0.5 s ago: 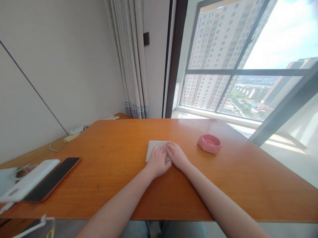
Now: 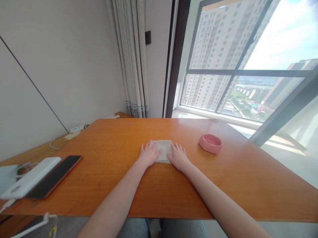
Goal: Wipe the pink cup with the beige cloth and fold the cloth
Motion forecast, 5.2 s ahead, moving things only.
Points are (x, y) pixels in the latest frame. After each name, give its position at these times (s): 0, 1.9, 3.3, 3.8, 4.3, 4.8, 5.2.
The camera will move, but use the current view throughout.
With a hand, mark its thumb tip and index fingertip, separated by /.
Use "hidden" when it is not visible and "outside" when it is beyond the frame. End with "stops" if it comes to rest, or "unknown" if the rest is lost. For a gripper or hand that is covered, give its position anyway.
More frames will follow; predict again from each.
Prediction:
beige cloth: (161, 151) (232, 172) (236, 174) stops
smartphone in red case: (56, 176) (56, 176) hidden hidden hidden (68, 136) (81, 135)
left hand: (160, 151)/(155, 143) (160, 153)/(162, 154) unknown
right hand: (169, 155)/(171, 146) (238, 167)/(237, 161) (160, 169)/(155, 163) stops

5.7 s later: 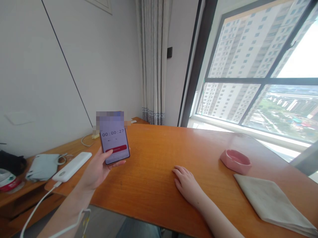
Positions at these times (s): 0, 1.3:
smartphone in red case: (114, 138) (120, 141)
left hand: (115, 148)/(115, 138) (114, 148)/(121, 142)

